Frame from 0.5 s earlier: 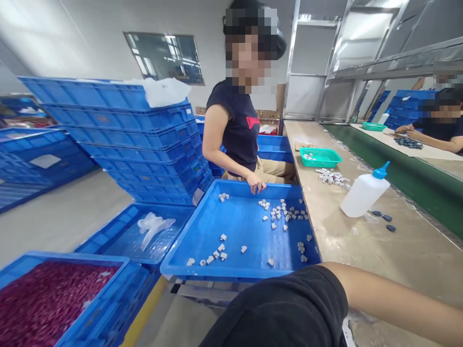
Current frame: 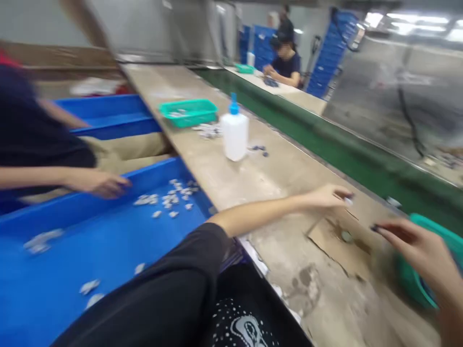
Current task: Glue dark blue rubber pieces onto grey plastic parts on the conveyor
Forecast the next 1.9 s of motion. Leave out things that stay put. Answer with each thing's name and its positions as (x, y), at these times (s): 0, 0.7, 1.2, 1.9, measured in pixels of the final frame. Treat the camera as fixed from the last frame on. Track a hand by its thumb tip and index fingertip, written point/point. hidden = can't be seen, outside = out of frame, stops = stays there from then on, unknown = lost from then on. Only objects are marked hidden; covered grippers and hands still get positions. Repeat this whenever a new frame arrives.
small grey plastic part: (349, 201) (349, 207) (355, 213) (362, 213)
dark blue rubber piece: (375, 228) (350, 233) (372, 216) (372, 212)
left hand: (355, 211)/(357, 198) (349, 216)/(352, 204) (354, 220)/(355, 212) (361, 216)/(372, 209)
right hand: (378, 233)/(378, 233) (356, 237)/(360, 238) (375, 218)/(393, 229) (371, 218)/(387, 234)

